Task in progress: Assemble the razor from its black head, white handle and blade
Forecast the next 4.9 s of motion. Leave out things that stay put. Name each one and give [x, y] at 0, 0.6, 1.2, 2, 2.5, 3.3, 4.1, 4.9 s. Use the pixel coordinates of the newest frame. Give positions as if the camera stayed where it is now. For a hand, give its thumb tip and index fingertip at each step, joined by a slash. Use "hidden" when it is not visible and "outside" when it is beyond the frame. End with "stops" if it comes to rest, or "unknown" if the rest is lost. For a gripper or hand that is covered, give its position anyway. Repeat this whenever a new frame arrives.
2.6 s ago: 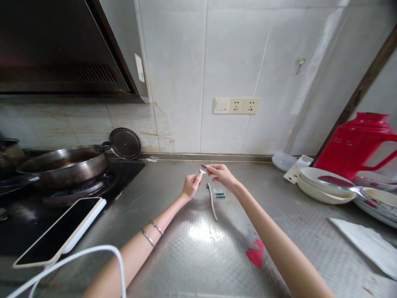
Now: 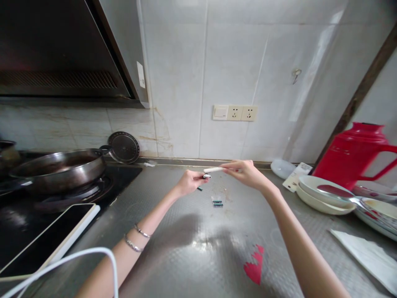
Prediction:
white toothbrush: [223, 169] [225, 170] [224, 170] [221, 171] [219, 173] [220, 172] [229, 169] [217, 175]
left hand: [208, 182]/[210, 180] [207, 182]/[209, 181] [206, 181]/[207, 182] [206, 181]/[206, 181] [206, 182]/[207, 182] [206, 182]/[207, 181] [208, 180]/[207, 180] [199, 176]/[203, 179]
right hand: [223, 170]/[219, 169] [224, 171]/[219, 169] [224, 171]/[219, 170] [223, 173]/[218, 171] [220, 173]/[215, 172] [222, 173]/[217, 171] [228, 171]/[222, 169] [214, 171]/[211, 163]

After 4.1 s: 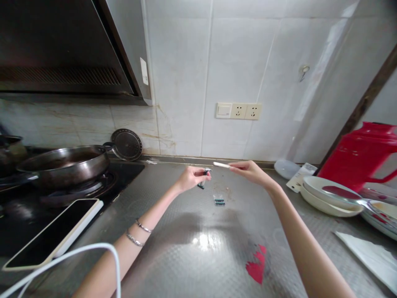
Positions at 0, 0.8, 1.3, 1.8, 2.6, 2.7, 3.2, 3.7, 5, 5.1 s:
black and silver razor handle: [202, 174] [199, 177] [198, 189] [200, 187] [201, 189] [200, 190] [199, 190] [203, 193] [200, 192] [200, 192]
white toothbrush: [232, 167] [220, 172] [216, 203] [225, 204] [222, 206] [219, 207] [216, 207] [222, 212] [200, 219] [208, 212]
left hand: [210, 178]/[210, 178] [202, 173]/[205, 177] [202, 188]/[205, 189] [203, 189]/[206, 187] [204, 191]/[208, 189] [204, 191]/[208, 189] [205, 193]/[207, 189] [211, 197]/[210, 193] [206, 195]/[206, 192] [204, 194]/[207, 191]
right hand: [231, 169]/[225, 168] [216, 169]/[213, 161] [215, 203]/[211, 190] [219, 199]/[217, 187] [218, 205]/[217, 191] [217, 207]/[217, 192] [212, 207]/[212, 192] [216, 207]/[218, 192] [197, 223]/[199, 204] [206, 219]/[207, 198]

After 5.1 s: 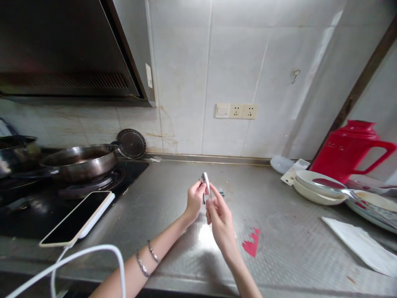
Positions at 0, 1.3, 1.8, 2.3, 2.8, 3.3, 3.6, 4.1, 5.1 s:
black and silver razor handle: [202, 183] [205, 199] [207, 201] [203, 188] stops
white toothbrush: [210, 197] [231, 183] [223, 185] [230, 179] [224, 209] [220, 215] [216, 218] [214, 209] [213, 217]
left hand: [206, 184]/[208, 183] [220, 197]/[208, 200] [223, 204]/[209, 202] [212, 187]/[207, 196] [212, 187]/[214, 191] [214, 191]/[216, 193] [213, 189]/[215, 192] stops
right hand: [208, 202]/[208, 186] [224, 175]/[233, 189] [219, 178]/[226, 191] [229, 176]/[228, 189] [222, 197]/[215, 195] [220, 203]/[213, 203] [215, 207]/[207, 209] [211, 202]/[206, 202] [214, 206]/[206, 209]

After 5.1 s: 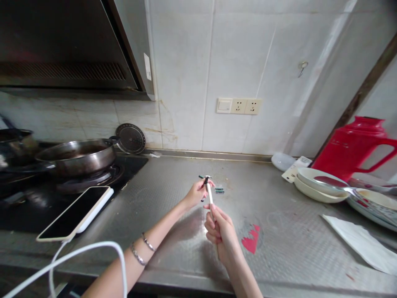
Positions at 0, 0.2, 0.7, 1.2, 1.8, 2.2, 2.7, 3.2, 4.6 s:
black and silver razor handle: [204, 184] [206, 184] [201, 183] [205, 190] [204, 190] [204, 189] [198, 187] [198, 190] [201, 189]
white toothbrush: [213, 213] [220, 208] [228, 200] [232, 200] [237, 200] [245, 198] [220, 173] [223, 178] [219, 180]
left hand: [212, 184]/[214, 187] [213, 185]/[215, 189] [211, 183]/[210, 187] [214, 194]/[216, 195] [213, 194]/[215, 196] [215, 190]/[215, 195] [206, 180]/[203, 185] [206, 181]/[204, 188] [208, 184]/[207, 190]
right hand: [214, 203]/[206, 205] [219, 198]/[212, 200] [227, 199]/[223, 200] [224, 197]/[230, 209] [230, 196]/[234, 208] [238, 194]/[243, 205] [214, 171]/[216, 177] [214, 175]/[216, 181] [214, 178]/[216, 184]

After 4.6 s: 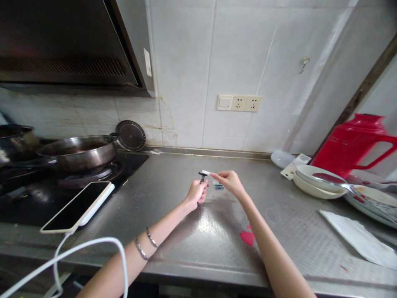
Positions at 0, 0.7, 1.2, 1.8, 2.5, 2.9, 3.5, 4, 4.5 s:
white toothbrush: [219, 176] [221, 173] [217, 176] [219, 175] [222, 177] [227, 176] [223, 184] [218, 178] [206, 196]
right hand: [213, 174]/[216, 180] [216, 172]/[217, 179] [213, 173]/[214, 180] [213, 173]/[215, 179] [218, 172]/[214, 173] [222, 170]/[220, 166] [219, 177]/[219, 186] [215, 176]/[213, 168] [206, 195]/[203, 179]

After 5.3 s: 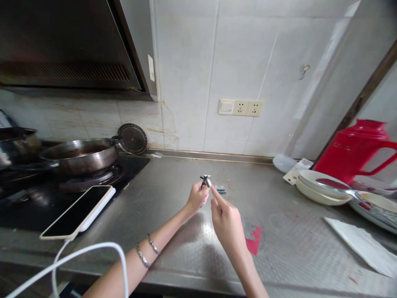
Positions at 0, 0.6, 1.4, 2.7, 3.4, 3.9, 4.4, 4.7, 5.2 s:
black and silver razor handle: [203, 185] [200, 185] [198, 183] [198, 182] [197, 181] [196, 180] [196, 180] [194, 179] [202, 182]
white toothbrush: [216, 200] [228, 193] [215, 206] stops
dark razor blade cartridge: [221, 190] [221, 190] [221, 190] [221, 190] [220, 188] [214, 180] [208, 179] [206, 177] [205, 168]
left hand: [212, 182]/[208, 189] [207, 179]/[207, 184] [206, 179]/[205, 184] [205, 180]/[203, 184] [204, 180]/[203, 184] [206, 179]/[204, 180] [205, 178]/[204, 181] [202, 176]/[202, 177] [208, 184]/[208, 183]
right hand: [216, 200]/[212, 183] [226, 192]/[221, 195] [214, 193]/[214, 193] [222, 189]/[220, 190] [223, 188]/[220, 189] [217, 182]/[214, 183] [212, 182]/[207, 180] [213, 180]/[208, 178] [210, 171]/[206, 170]

